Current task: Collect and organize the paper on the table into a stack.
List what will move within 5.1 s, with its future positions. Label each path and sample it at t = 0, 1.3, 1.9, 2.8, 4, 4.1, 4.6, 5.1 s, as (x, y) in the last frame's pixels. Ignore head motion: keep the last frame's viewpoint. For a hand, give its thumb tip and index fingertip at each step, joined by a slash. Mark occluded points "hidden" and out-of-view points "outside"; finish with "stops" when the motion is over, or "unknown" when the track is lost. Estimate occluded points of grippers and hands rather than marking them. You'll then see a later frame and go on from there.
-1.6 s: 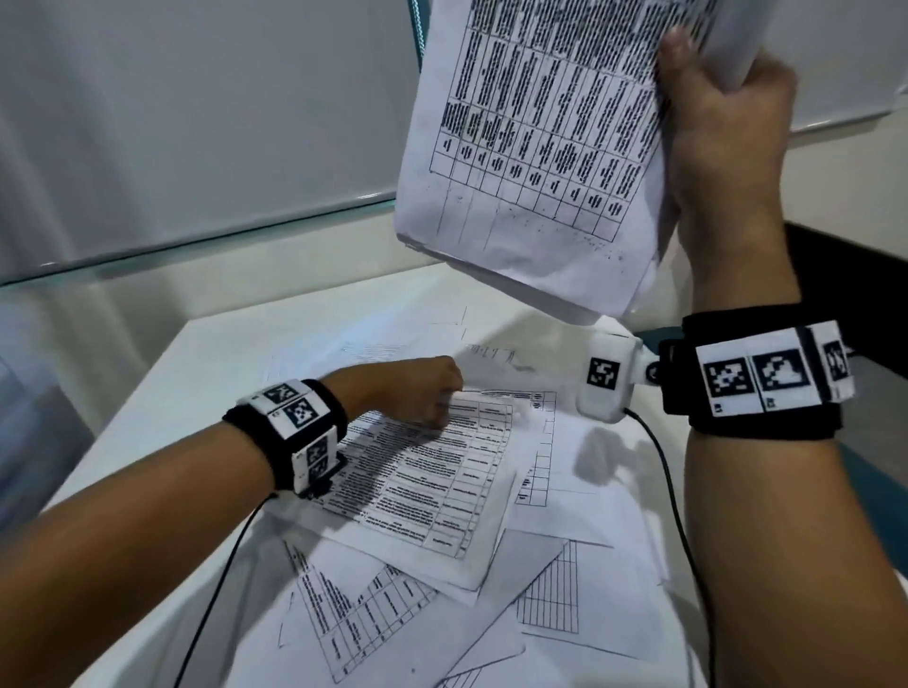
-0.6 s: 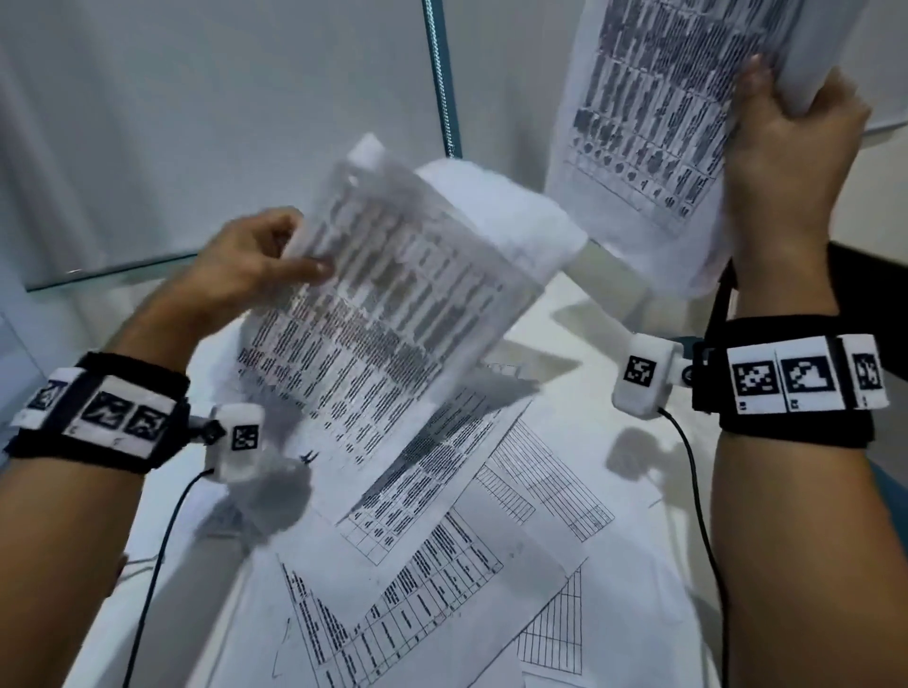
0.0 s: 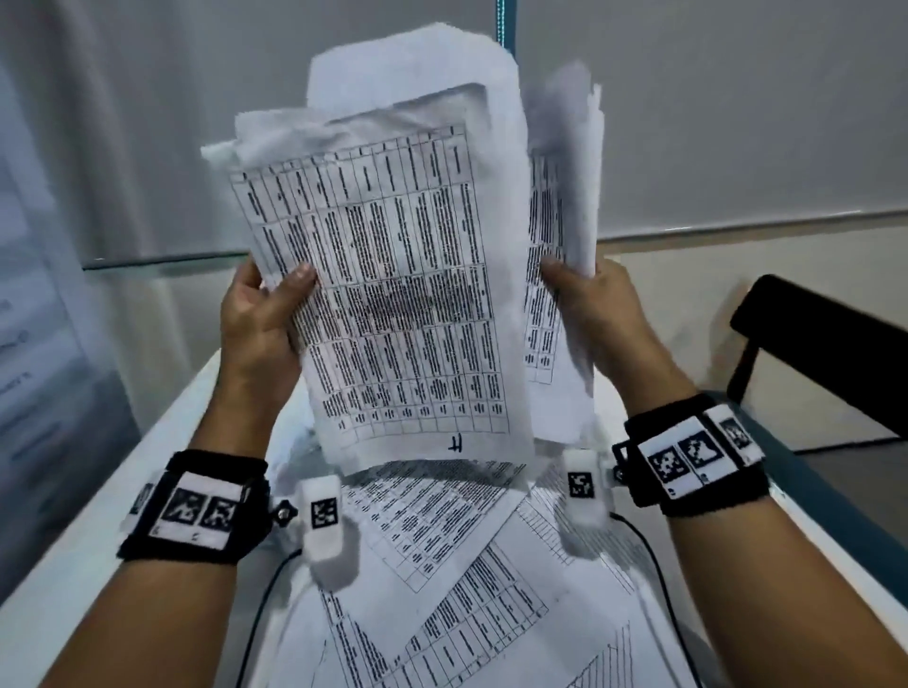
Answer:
stack of printed papers: (553, 255) (405, 330) (478, 304) (461, 322) (428, 313) (435, 314) (440, 322) (448, 323)
crumpled table sheet marked IT: (390, 291) (369, 325) (369, 352) (330, 246) (407, 390) (414, 391) (411, 389) (423, 389)
table sheet marked I.T: hidden hidden hidden hidden hidden hidden (360, 196) (270, 194)
left hand: (315, 278)/(303, 247) (291, 284)/(293, 268) (307, 278)/(307, 263) (240, 133)/(277, 127) (463, 392)/(470, 381) (443, 313)/(439, 296) (347, 166)/(333, 159) (153, 159)/(145, 167)
right hand: (538, 258)/(547, 281) (485, 290)/(473, 288) (498, 269)/(485, 270) (513, 255)/(505, 252) (457, 316)/(452, 316) (459, 316)/(455, 313) (460, 322)/(459, 322) (471, 318)/(473, 321)

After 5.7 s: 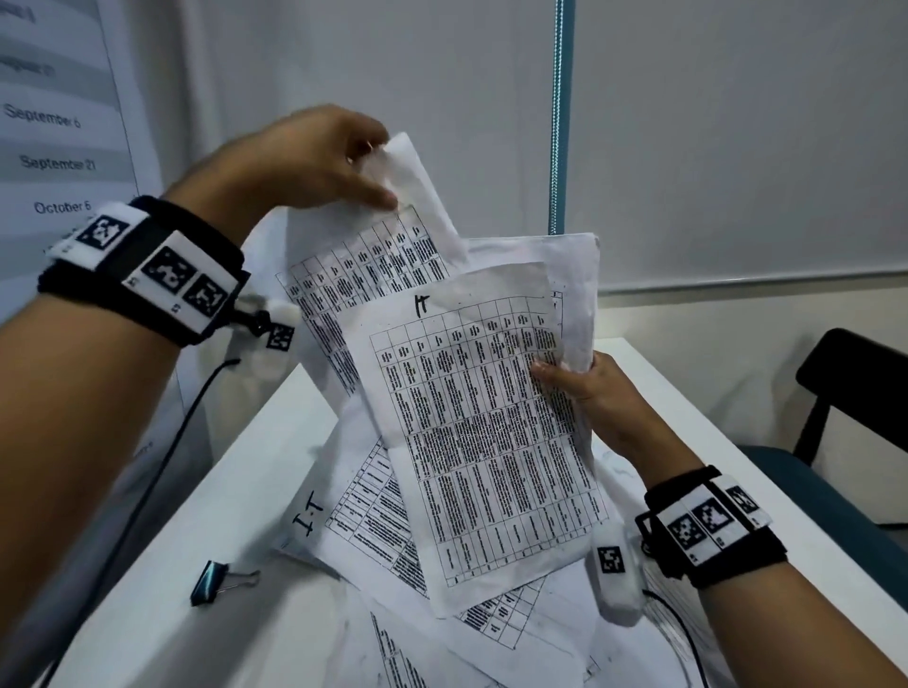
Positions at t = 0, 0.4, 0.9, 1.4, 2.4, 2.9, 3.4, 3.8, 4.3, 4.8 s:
stack of printed papers: (504, 376) (544, 369) (527, 425) (454, 326) (519, 335) (534, 348) (547, 316) (534, 316) (515, 367) (490, 376)
crumpled table sheet marked IT: (480, 437) (515, 398) (504, 475) hidden hidden hidden hidden hidden hidden hidden
table sheet marked I.T: (369, 262) (315, 229) (493, 309) (597, 322) (531, 307) (540, 320) (539, 302) hidden hidden hidden
table sheet marked I.T: (397, 532) (397, 532) (397, 532) (397, 532) (397, 532) (397, 532) (403, 592) (463, 407) (482, 387) (494, 394)
left hand: (397, 206)/(380, 177) (196, 210)/(183, 201) (384, 356)/(374, 350) (531, 390)/(475, 358) (537, 361)/(506, 317) (345, 528)/(315, 497) (338, 446)/(337, 429) (481, 274)/(478, 249) (480, 216)/(455, 122) (430, 315)/(395, 295)
right hand: (532, 366)/(527, 363) (564, 344)/(566, 344) (555, 354)/(553, 345) (563, 371)/(555, 346) (583, 320)/(540, 314) (561, 340)/(566, 338) (571, 314)/(571, 332) (531, 369)/(523, 382) (538, 340)/(539, 337) (561, 316)/(592, 293)

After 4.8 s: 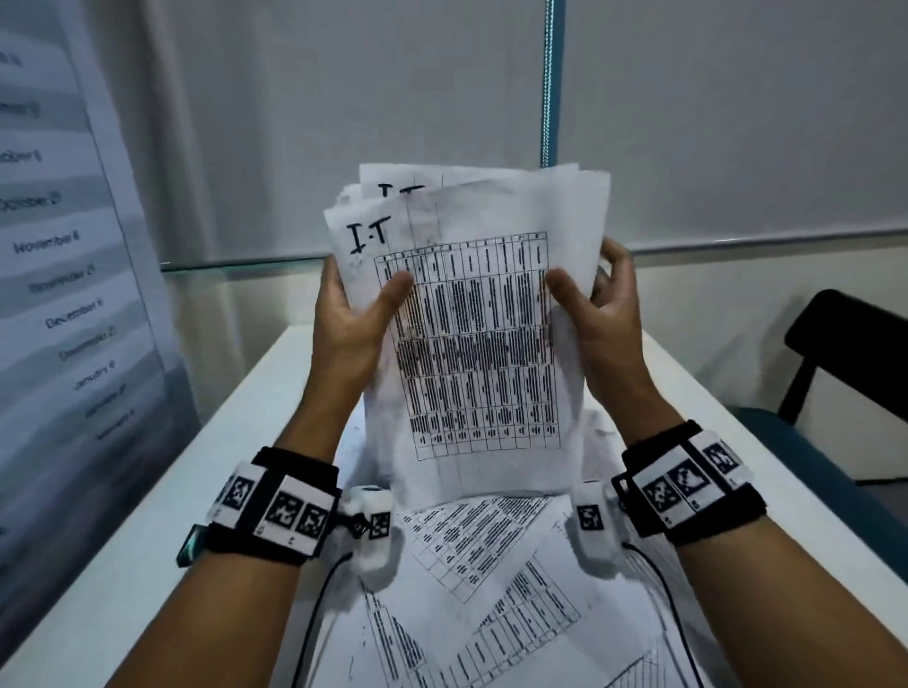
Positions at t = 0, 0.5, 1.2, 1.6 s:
stack of printed papers: (475, 333) (471, 340) (273, 266) (248, 269)
sheets with dense printed tables: (468, 539) (468, 539) (468, 539) (423, 526)
left hand: (411, 269)/(374, 250) (410, 298)/(406, 281) (171, 230)/(170, 236) (140, 235)/(140, 241)
right hand: (549, 269)/(581, 246) (538, 272)/(528, 276) (449, 422)/(457, 423) (387, 499)/(362, 449)

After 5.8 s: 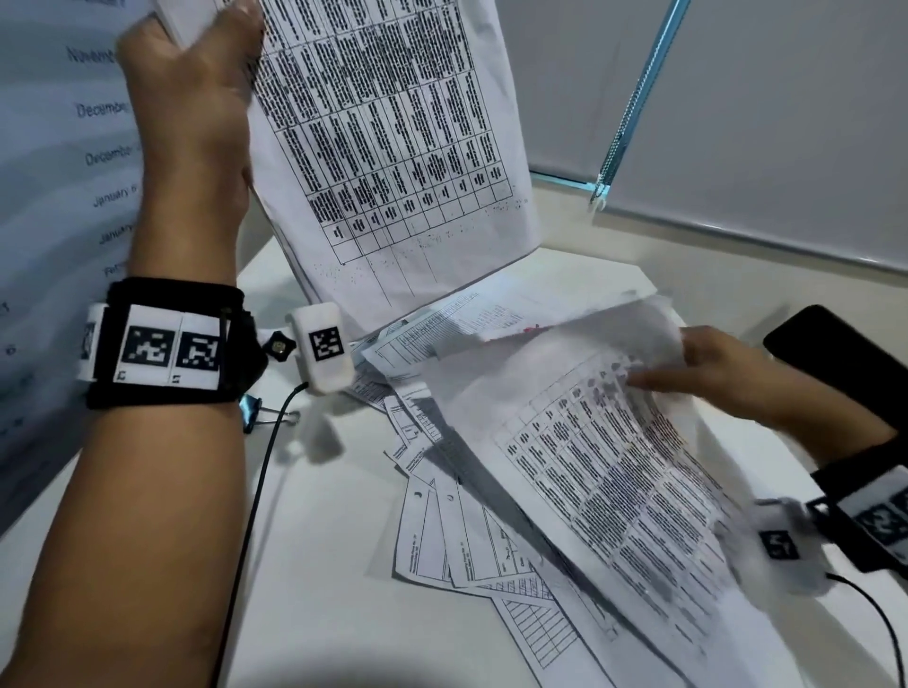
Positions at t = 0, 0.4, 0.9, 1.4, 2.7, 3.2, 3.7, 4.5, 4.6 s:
stack of printed papers: hidden hidden (397, 142) (413, 138) (579, 240) (557, 218) (546, 216) (523, 182) (496, 141)
sheets with dense printed tables: (610, 489) (641, 453) (588, 422) (706, 285) (577, 253) (554, 231) (540, 229) hidden hidden
right hand: (625, 385)/(641, 378) (590, 366)/(608, 355) (556, 357)/(555, 321) (785, 213)/(762, 215) (626, 185)/(658, 153) (615, 197)/(605, 203) (645, 211)/(611, 235) (597, 280)/(604, 286) (558, 352)/(573, 365)

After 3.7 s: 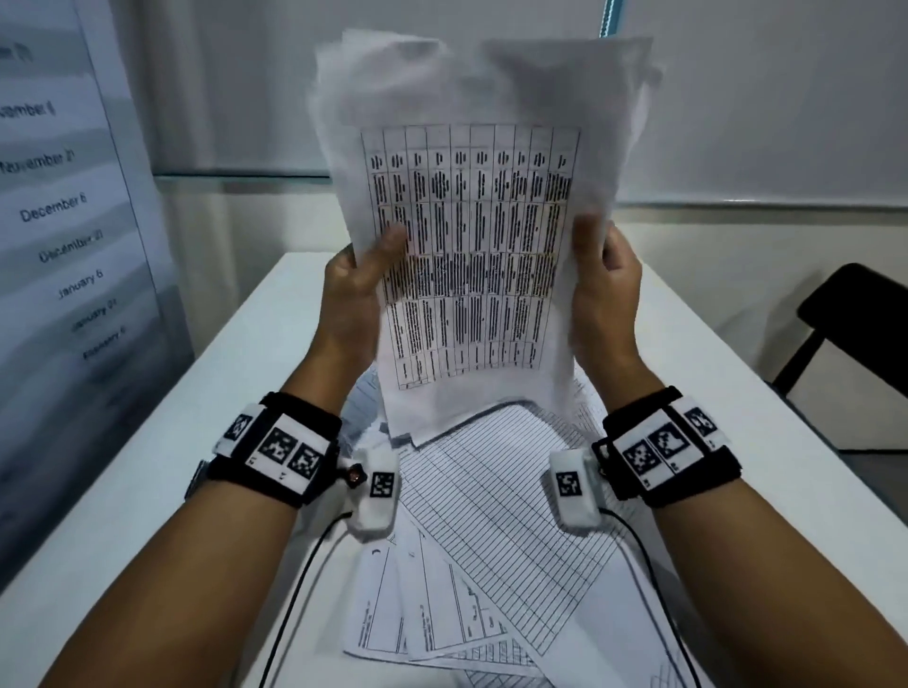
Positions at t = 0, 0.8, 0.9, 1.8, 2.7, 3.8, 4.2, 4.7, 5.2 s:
stack of printed papers: (475, 234) (444, 204) (399, 169) (260, 110) (264, 150) (471, 291) (485, 271) (490, 267) (309, 133)
blank stock card sheet: (504, 525) (504, 525) (504, 525) (463, 490) (367, 466) (430, 259) (440, 266) (459, 267) (271, 130)
left hand: (405, 234)/(413, 224) (393, 214)/(385, 205) (353, 185)/(346, 169) (192, 98)/(168, 132) (172, 107)/(181, 154) (405, 196)/(430, 223) (424, 207)/(388, 166) (435, 278)/(438, 272) (247, 111)/(223, 117)
right hand: (576, 210)/(551, 241) (551, 289)/(565, 293) (524, 372)/(547, 382) (553, 365)/(545, 355) (393, 379)/(383, 377) (566, 185)/(557, 189) (567, 183)/(656, 111) (549, 272)/(541, 266) (468, 473)/(454, 412)

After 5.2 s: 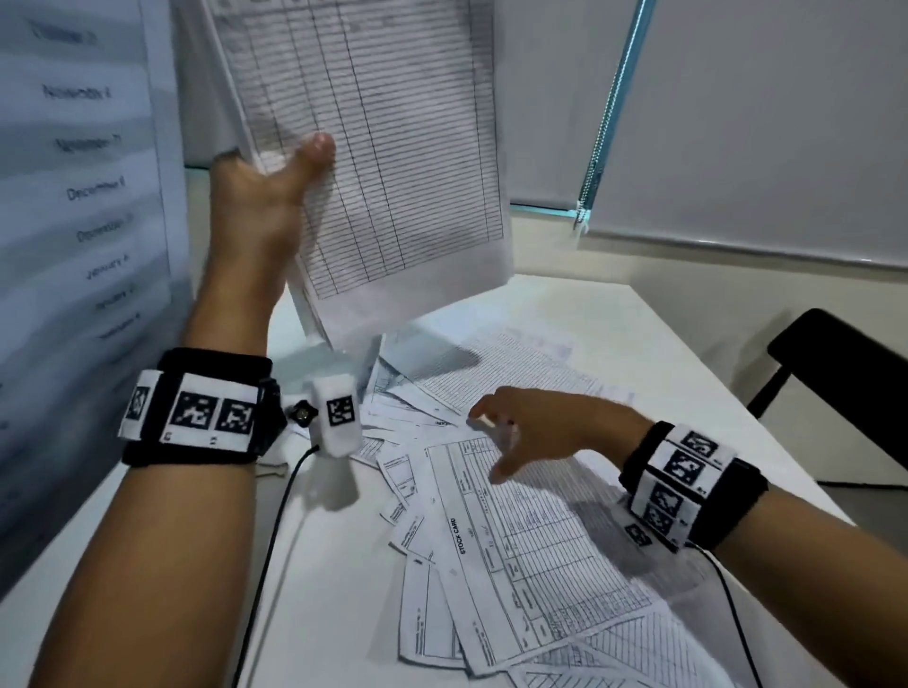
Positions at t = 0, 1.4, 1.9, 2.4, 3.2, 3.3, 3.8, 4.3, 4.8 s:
stack of printed papers: (383, 149) (386, 149) (388, 148) (468, 126) (549, 274) (534, 262) (503, 267) (498, 247) (479, 243)
blank stock card sheet: (390, 149) (386, 149) (388, 148) (475, 125) hidden hidden hidden hidden hidden
filled-in stock card sheets: (539, 546) (526, 550) (528, 557) (530, 369) (615, 260) (596, 251) (569, 265) (543, 250) (508, 248)
left hand: (337, 124)/(303, 125) (302, 99)/(286, 109) (312, 100)/(295, 112) (411, 191)/(396, 205) (479, 208)/(434, 185) (465, 193)/(426, 164) (469, 205)/(440, 184) (451, 229)/(444, 219) (439, 234)/(426, 230)
right hand: (489, 475)/(472, 417) (507, 442)/(497, 431) (486, 440)/(458, 414) (607, 225)/(597, 189) (665, 177)/(698, 162) (659, 175)/(679, 168) (555, 216)/(565, 191) (568, 243)/(566, 230) (547, 318)/(547, 307)

